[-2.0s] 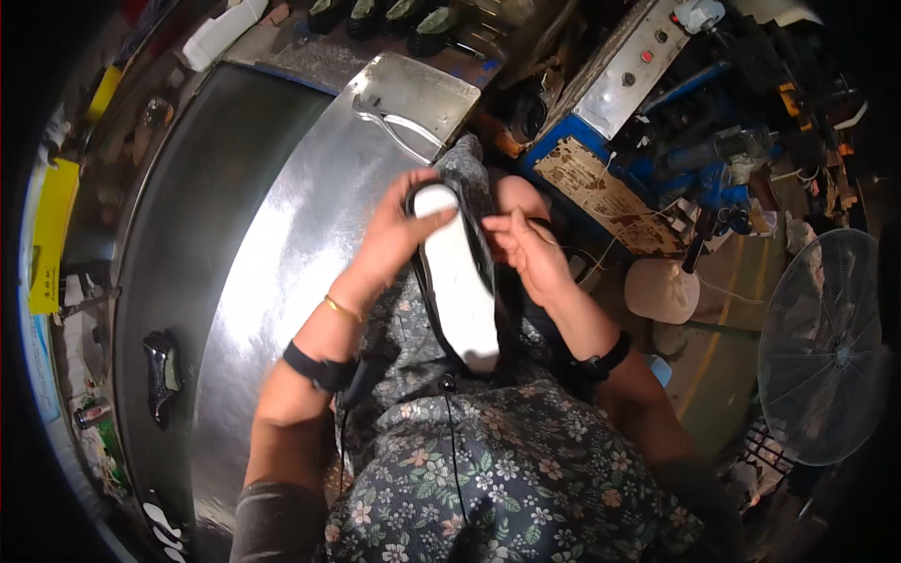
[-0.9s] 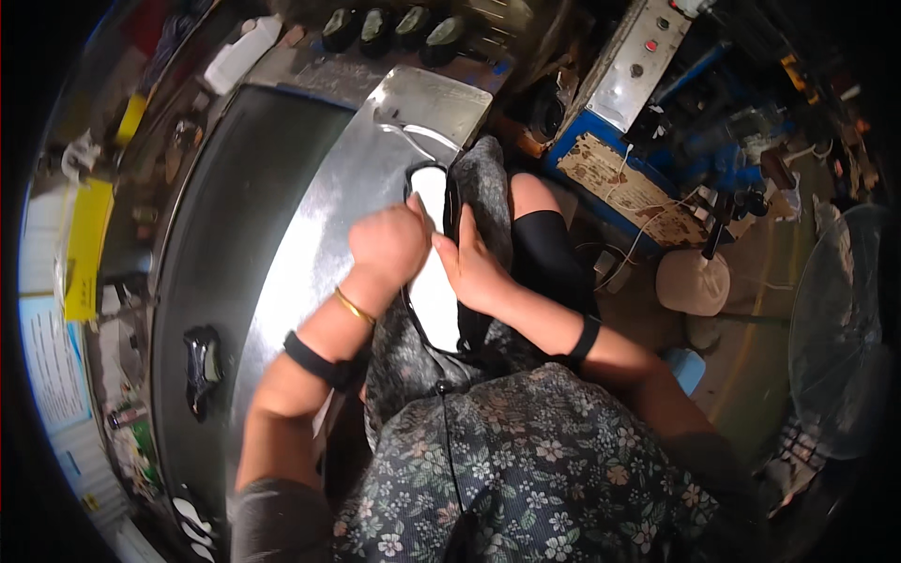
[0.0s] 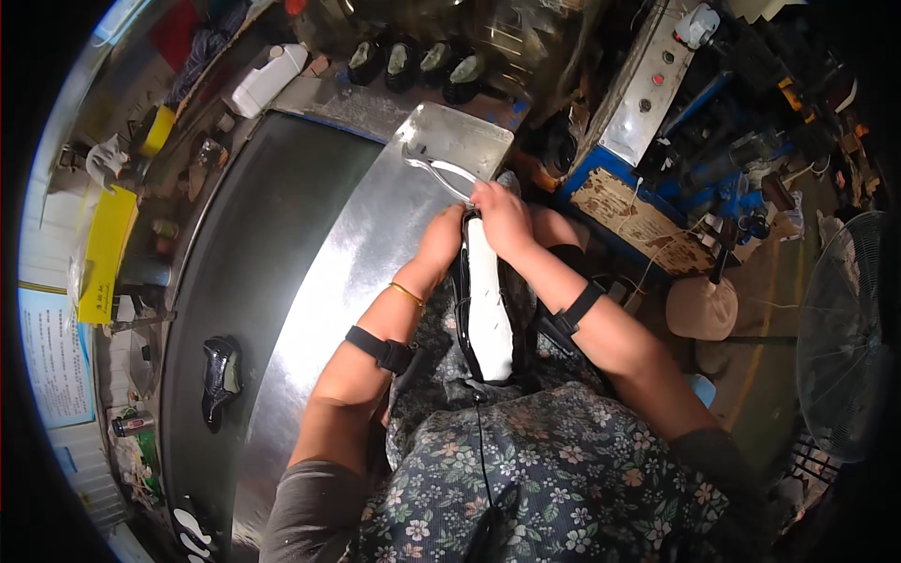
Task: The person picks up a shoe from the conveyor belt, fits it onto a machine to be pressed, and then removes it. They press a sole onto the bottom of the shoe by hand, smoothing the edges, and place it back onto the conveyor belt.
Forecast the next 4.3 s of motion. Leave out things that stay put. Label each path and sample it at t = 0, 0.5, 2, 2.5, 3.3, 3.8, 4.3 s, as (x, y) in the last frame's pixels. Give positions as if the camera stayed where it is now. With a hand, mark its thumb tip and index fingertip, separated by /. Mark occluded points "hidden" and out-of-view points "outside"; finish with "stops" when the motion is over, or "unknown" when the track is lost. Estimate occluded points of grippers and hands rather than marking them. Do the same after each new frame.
black shoe on a green last with white insole: (486, 296) (535, 259) (801, 176) hidden hidden hidden hidden
black shoe on a green last with white insole: (220, 380) (220, 380) (220, 380) (220, 380) (223, 328) (495, 344) (561, 343)
left hand: (463, 207)/(469, 222) (479, 209)/(465, 193) (499, 313)/(503, 297) (322, 323)/(313, 315) (256, 365)/(237, 367) (432, 291)/(487, 283) (569, 286)/(567, 267)
right hand: (480, 195)/(481, 204) (550, 292)/(542, 231) (787, 157)/(804, 136) unknown

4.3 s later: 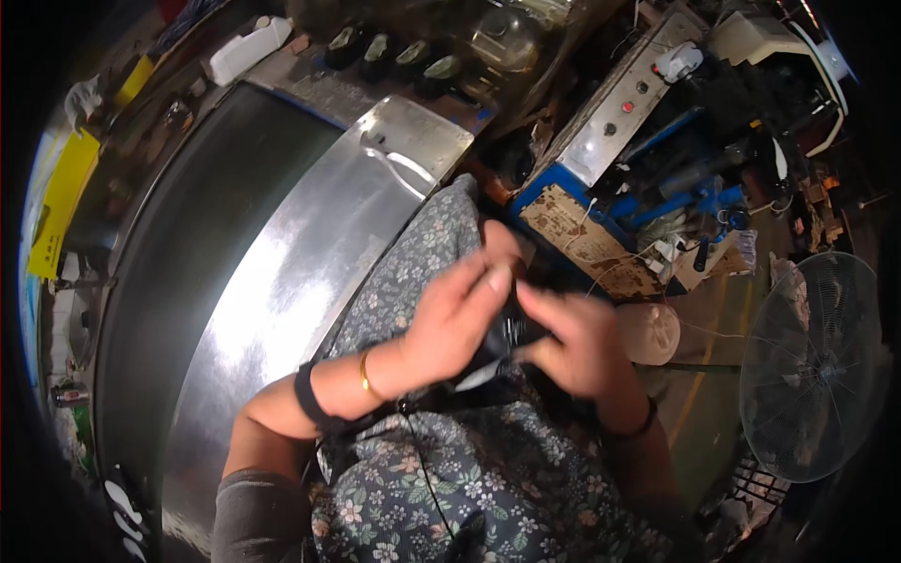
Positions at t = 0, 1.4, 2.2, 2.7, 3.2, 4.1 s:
black shoe on a green last with white insole: (500, 342) (420, 275) (429, 286) (424, 270) (442, 289) (383, 227)
left hand: (512, 287)/(512, 268) (405, 235)/(396, 253) (429, 182)/(411, 215) (439, 230)/(440, 202) (441, 252)/(432, 228) (368, 285)/(364, 252)
right hand: (517, 348)/(520, 288) (430, 279)/(460, 247) (461, 191)/(451, 208) (442, 281)/(462, 243) (456, 269)/(446, 287) (445, 249)/(451, 219)

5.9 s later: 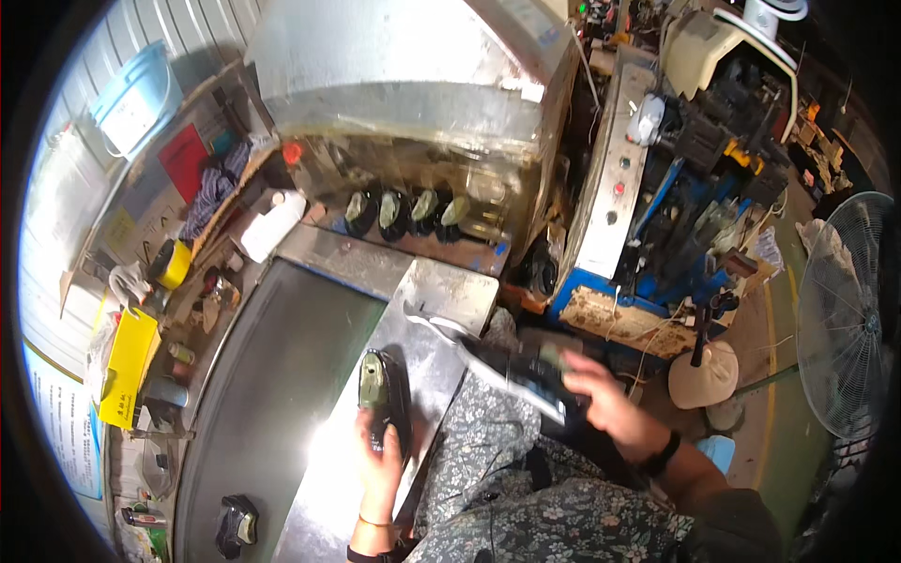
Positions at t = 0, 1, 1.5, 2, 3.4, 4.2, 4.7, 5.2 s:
black shoe on a green last with white insole: (518, 373) (482, 235) stops
black shoe on a green last with white insole: (381, 403) (536, 308) (772, 224) (760, 229) hidden hidden hidden hidden
black shoe on a green last with white insole: (237, 525) hidden hidden hidden (237, 520) (305, 446) (514, 472) (519, 427)
left hand: (393, 432)/(368, 415) (490, 382)/(477, 349) (456, 436)/(456, 434) (475, 436)/(478, 437) (251, 520)/(256, 527) (315, 487)/(327, 468) (503, 386)/(535, 393) (515, 376)/(500, 352)
right hand: (567, 378)/(553, 353) (554, 368)/(555, 305) (756, 237)/(768, 204) (731, 242)/(744, 204) unknown

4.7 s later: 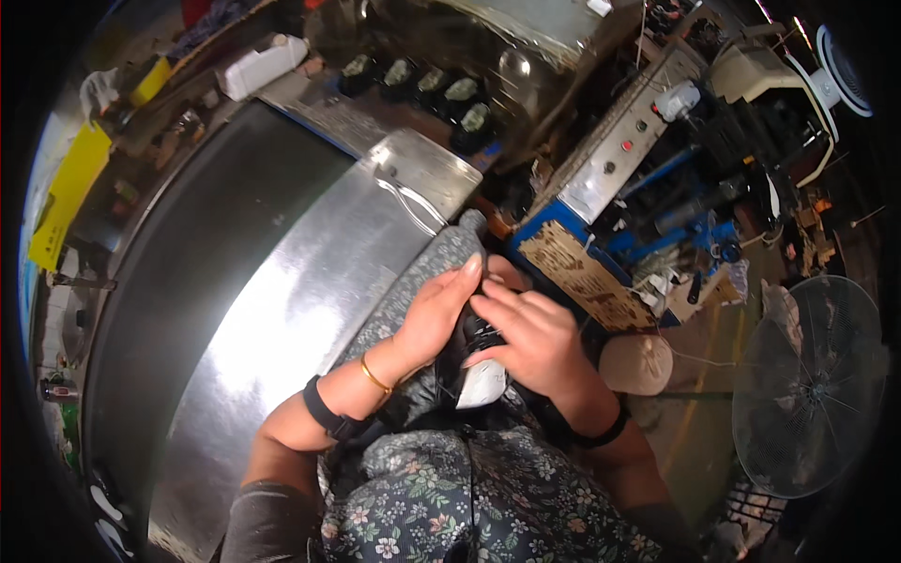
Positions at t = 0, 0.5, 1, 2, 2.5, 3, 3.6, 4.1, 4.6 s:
black shoe on a green last with white insole: hidden hidden hidden (746, 226) (746, 226) (746, 226) (742, 197) (668, 228) (407, 317)
black shoe on a green last with white insole: (483, 352) (472, 321) (456, 327) (439, 313) (449, 325) (457, 319) (319, 258) (340, 249) (340, 249)
left hand: (471, 259)/(502, 282) (475, 267)/(465, 237) (460, 276)/(450, 255) (421, 280)/(406, 276) (434, 218)/(441, 242) (456, 368)/(410, 317) (370, 331)/(359, 285) (489, 298)/(474, 266) (392, 257)/(414, 261)
right hand: (476, 354)/(489, 296) (491, 322)/(485, 322) (475, 303)/(469, 323) (447, 291)/(465, 264) (475, 213)/(458, 236) (486, 219)/(441, 240) (743, 227)/(756, 202) (668, 275)/(699, 229) (440, 350)/(453, 297)

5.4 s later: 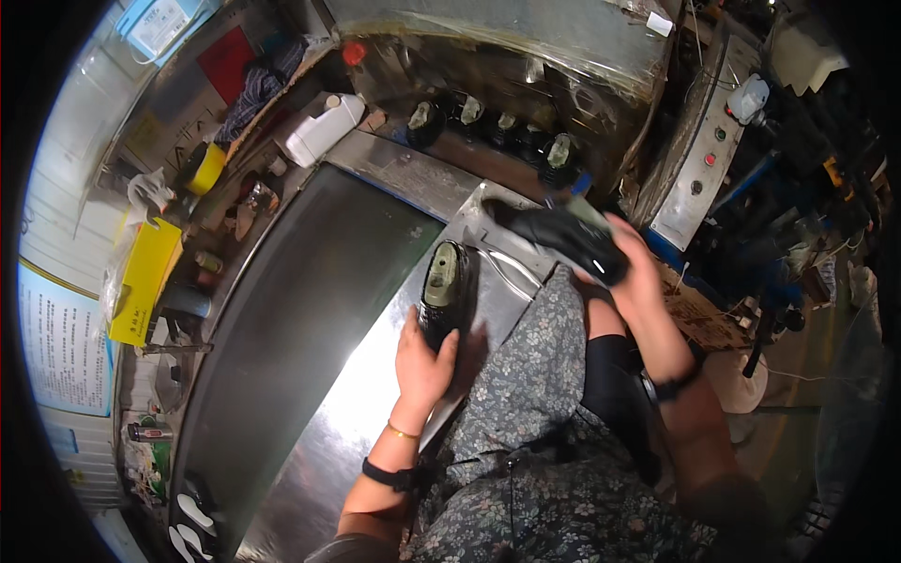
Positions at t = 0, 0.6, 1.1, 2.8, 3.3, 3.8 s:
black shoe on a green last with white insole: (560, 236) (527, 180) stops
black shoe on a green last with white insole: (445, 293) (631, 281) (838, 243) hidden hidden hidden
black shoe on a green last with white insole: hidden hidden hidden outside (271, 538) (289, 500)
left hand: (452, 335)/(413, 310) (548, 362)/(547, 313) (483, 395)/(478, 371) (411, 549)/(381, 464) (288, 555)/outside (299, 522)/(304, 510)
right hand: (621, 235)/(605, 216) (651, 344)/(652, 282) (827, 258)/(843, 229) unknown

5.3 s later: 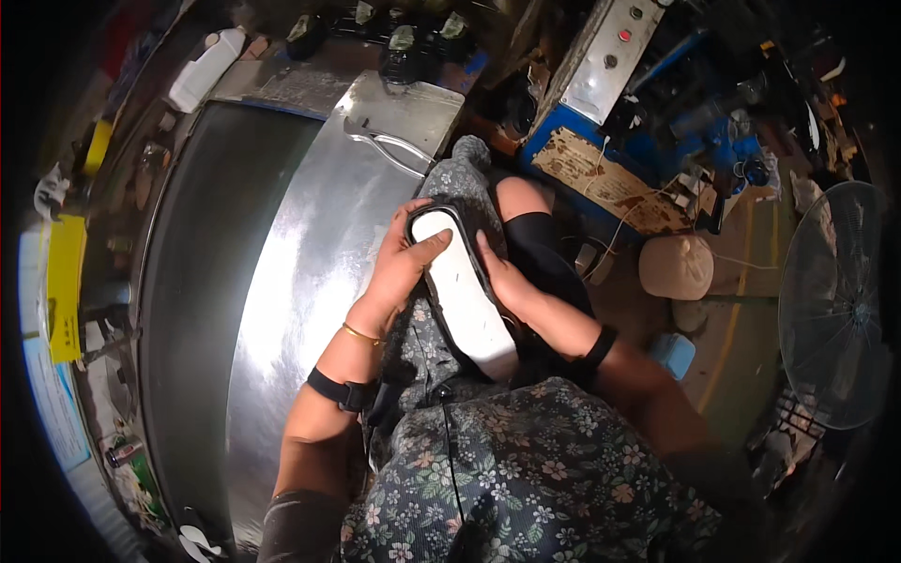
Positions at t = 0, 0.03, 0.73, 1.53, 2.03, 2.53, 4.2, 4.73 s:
black shoe on a green last with white insole: hidden hidden (791, 138) (791, 138) (791, 138) (791, 138) (460, 278) (473, 290)
black shoe on a green last with white insole: (462, 291) (457, 293) (446, 284) (443, 286) (447, 281) (276, 261) (290, 290) (290, 290)
left hand: (453, 234)/(441, 206) (449, 236)/(438, 207) (399, 230)/(409, 227) (381, 184)/(397, 223) (440, 289)/(408, 248) (315, 317)/(288, 268) (453, 221)/(442, 194) (469, 259)/(447, 197)
right hand: (483, 235)/(453, 260) (476, 238)/(453, 262) (448, 254)/(461, 223) (459, 167)/(451, 199) (436, 162)/(415, 182) (635, 108)/(628, 102) (469, 264)/(480, 263) (463, 207)/(451, 192)

